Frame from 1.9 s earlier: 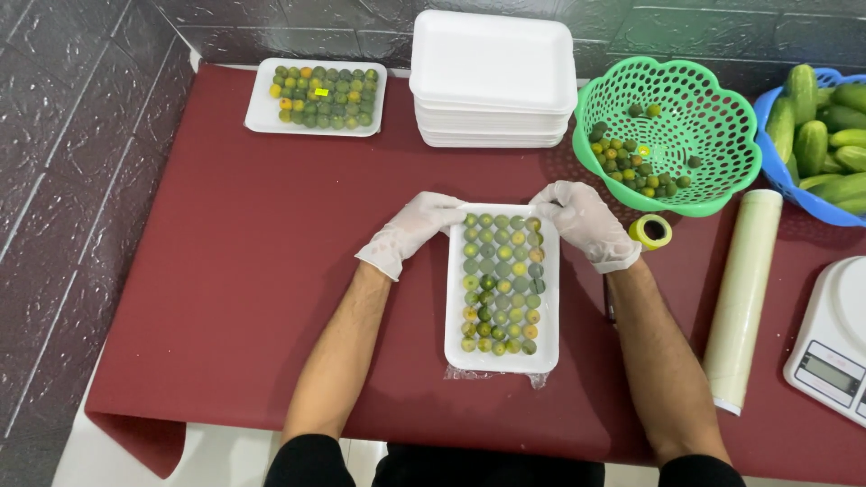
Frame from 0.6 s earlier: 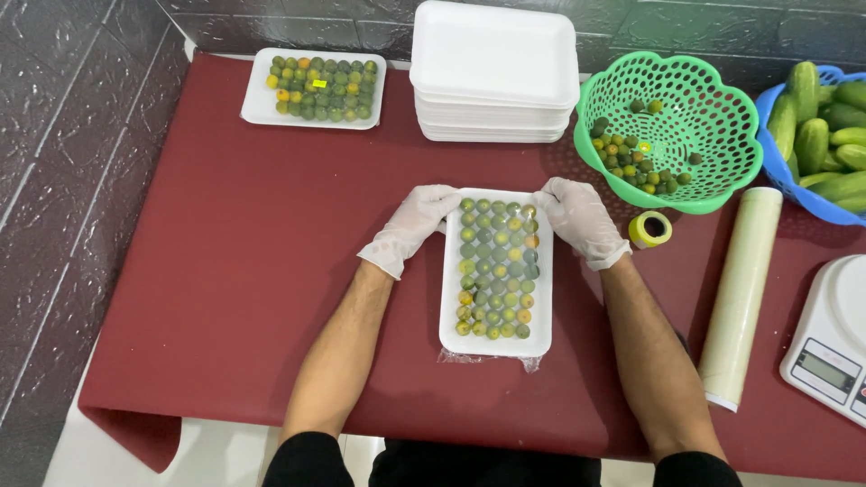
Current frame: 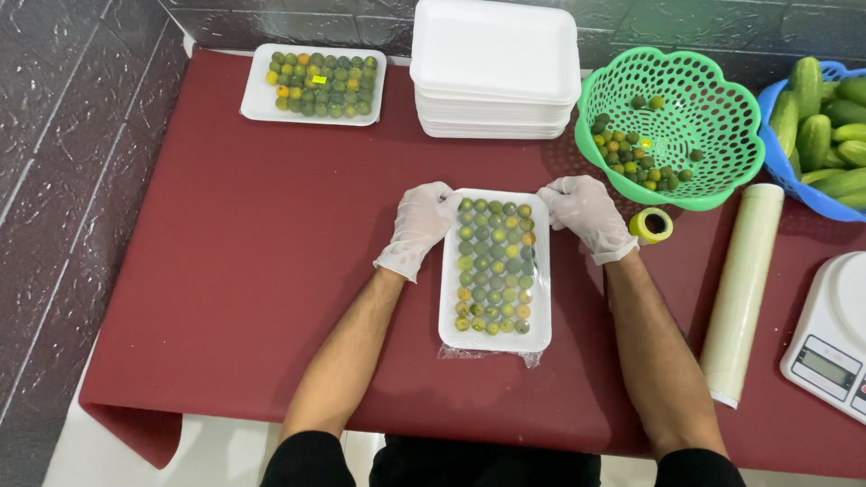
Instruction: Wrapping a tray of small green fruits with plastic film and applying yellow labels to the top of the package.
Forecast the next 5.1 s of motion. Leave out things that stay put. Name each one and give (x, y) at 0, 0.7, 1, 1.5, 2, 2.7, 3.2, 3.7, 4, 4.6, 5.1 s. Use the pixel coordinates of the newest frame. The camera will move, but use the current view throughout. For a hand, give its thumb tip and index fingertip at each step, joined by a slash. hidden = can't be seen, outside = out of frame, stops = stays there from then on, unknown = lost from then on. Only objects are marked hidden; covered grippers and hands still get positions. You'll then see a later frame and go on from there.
film-wrapped white tray of small green fruits: (495, 269) (495, 270) (495, 270) (499, 275) (499, 265) (506, 244) (512, 251) (519, 257) (521, 257) (512, 266) (513, 266)
left hand: (460, 197)/(458, 201) (510, 209)/(536, 195) (524, 213)/(541, 213) (489, 209)/(505, 196) (461, 221)/(461, 203) (452, 247)/(424, 239) (443, 267)/(429, 275) (460, 296)/(448, 307) (461, 287)/(451, 296) (477, 184)/(482, 184) (478, 176)/(487, 176)
right hand: (543, 194)/(541, 195) (558, 192)/(554, 190) (555, 188)/(552, 182) (558, 183)/(556, 179) (573, 176)/(566, 171) (580, 170)/(572, 165) (583, 176)/(580, 175) (572, 199)/(572, 194) (572, 202)/(571, 194) (556, 198)/(556, 192) (549, 186)/(554, 167)

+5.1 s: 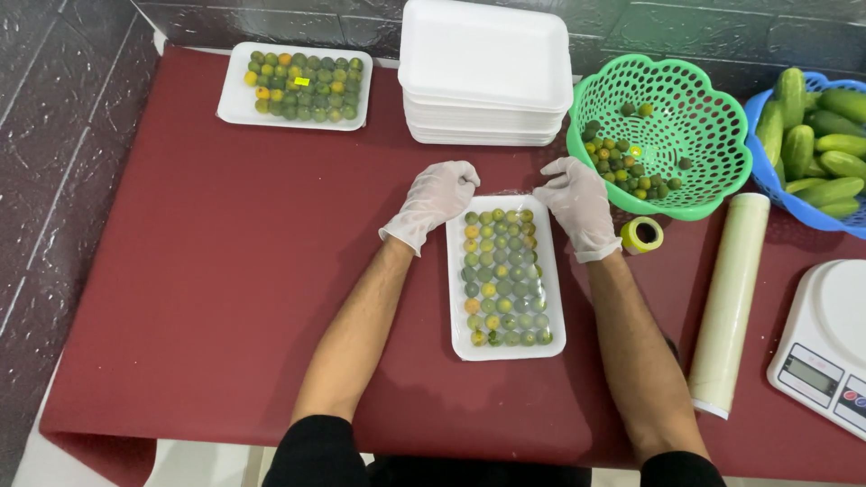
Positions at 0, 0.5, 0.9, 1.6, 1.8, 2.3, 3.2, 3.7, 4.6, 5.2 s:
left hand: (469, 184)/(478, 184) (514, 187)/(510, 188) (513, 181)/(513, 188) (507, 176)/(508, 184) (506, 173)/(507, 182) (515, 172)/(511, 179) (504, 174)/(506, 181) stops
right hand: (541, 194)/(545, 174) (534, 185)/(543, 170) (543, 180)/(546, 156) (539, 178)/(542, 151) (538, 175)/(543, 147) (539, 169)/(543, 144) (507, 195)/(515, 195) (510, 189)/(517, 192) (507, 193)/(511, 194) (516, 188)/(517, 189)

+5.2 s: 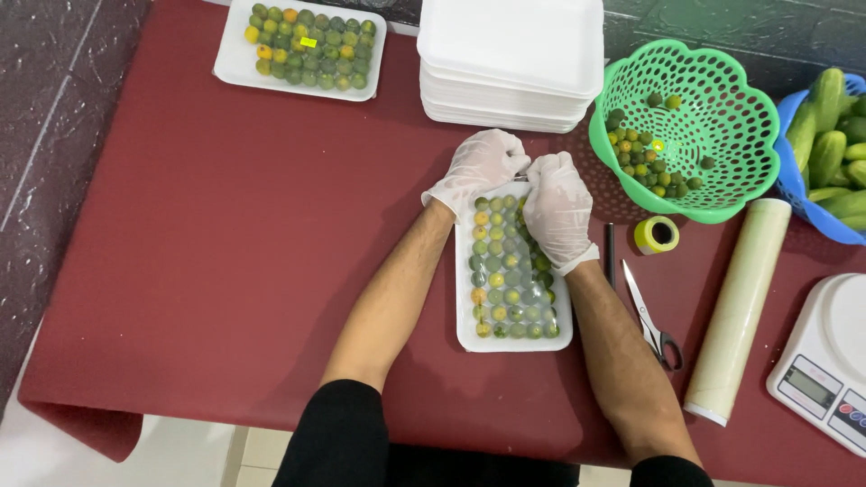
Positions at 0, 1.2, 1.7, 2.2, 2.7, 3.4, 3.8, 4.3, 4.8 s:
left hand: (522, 161)/(524, 170) (525, 157)/(528, 171) (523, 157)/(527, 171) (527, 168)/(529, 175) (532, 192)/(532, 186) stops

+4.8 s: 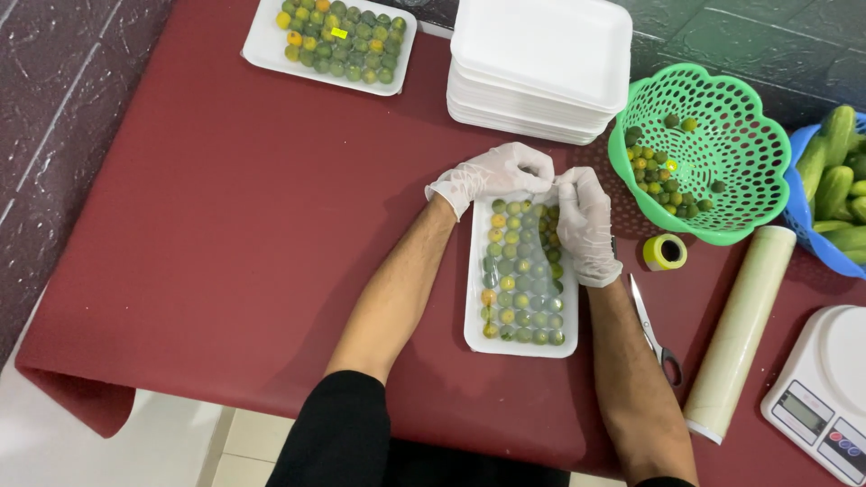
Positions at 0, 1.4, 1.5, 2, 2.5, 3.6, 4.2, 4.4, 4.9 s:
left hand: (554, 194)/(549, 194) (546, 185)/(562, 176) (552, 183)/(567, 175) (568, 174)/(567, 181) (556, 182)/(558, 182) (534, 182)/(534, 181) (533, 183)/(532, 185) (529, 180)/(533, 183) (519, 178)/(528, 178)
right hand: (567, 181)/(558, 186) (557, 179)/(570, 150) (560, 177)/(573, 149) (570, 173)/(581, 147) (573, 175)/(583, 146) (570, 186)/(569, 165) (575, 189)/(574, 181) stops

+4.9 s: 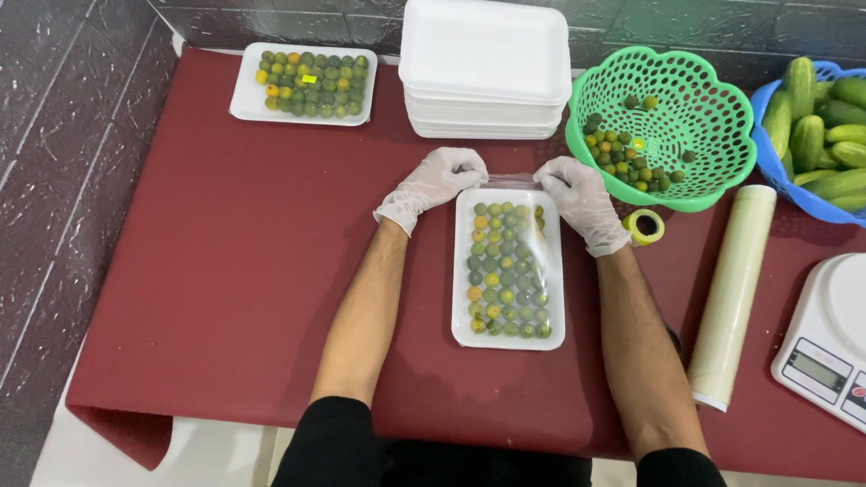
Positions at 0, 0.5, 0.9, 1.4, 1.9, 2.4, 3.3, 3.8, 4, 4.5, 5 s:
left hand: (478, 179)/(487, 177) (474, 170)/(480, 169) (475, 170)/(479, 171) (473, 171)/(475, 174) (470, 166)/(474, 172) (467, 172)/(475, 172) (455, 179)/(477, 178) (464, 189)/(470, 186) (466, 196)/(467, 189) (464, 191)/(466, 189) (460, 187)/(463, 188)
right hand: (543, 177)/(536, 171) (544, 172)/(537, 170) (541, 172)/(537, 171) (544, 173)/(540, 174) (539, 172)/(535, 171) (538, 172)/(535, 171) (528, 190)/(519, 193) (525, 203)/(520, 199) (528, 194)/(522, 192) (530, 193)/(529, 190) (534, 193)/(533, 199)

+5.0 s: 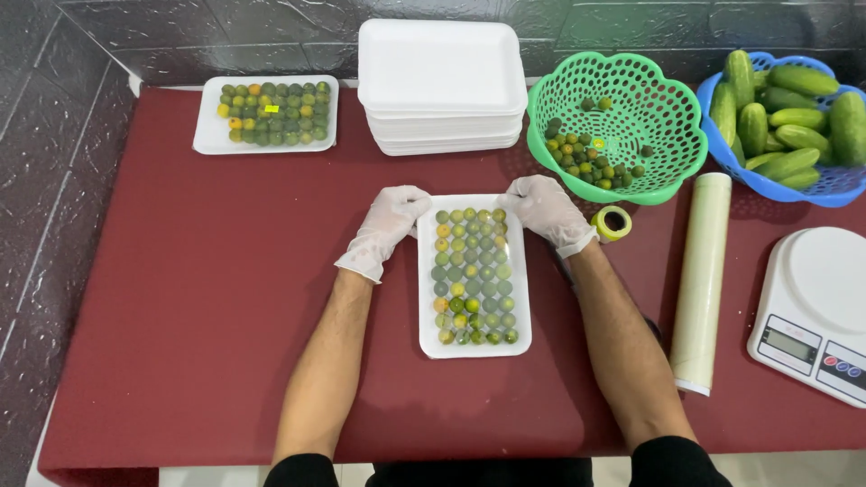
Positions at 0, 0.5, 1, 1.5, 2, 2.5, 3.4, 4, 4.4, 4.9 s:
film-wrapped white tray of small green fruits: (474, 276) (474, 271) (473, 271) (470, 269) (471, 268) (473, 266) (474, 261) (475, 261) (475, 260) (476, 251)
left hand: (430, 201)/(433, 202) (424, 201)/(426, 207) (428, 205)/(424, 211) (441, 252)/(422, 205) (440, 350)/(467, 286) (427, 331)/(461, 292) (393, 312)/(388, 267) (400, 291)/(396, 266) (394, 251)/(387, 233) (400, 212)/(396, 198)
right hand: (503, 200)/(503, 206) (504, 199)/(510, 202) (497, 201)/(506, 199) (511, 201)/(516, 187) (478, 201)/(476, 181) (483, 197)/(482, 191) (536, 210)/(527, 191) (566, 247)/(561, 204) (565, 213)/(554, 197) (544, 228)/(544, 205)

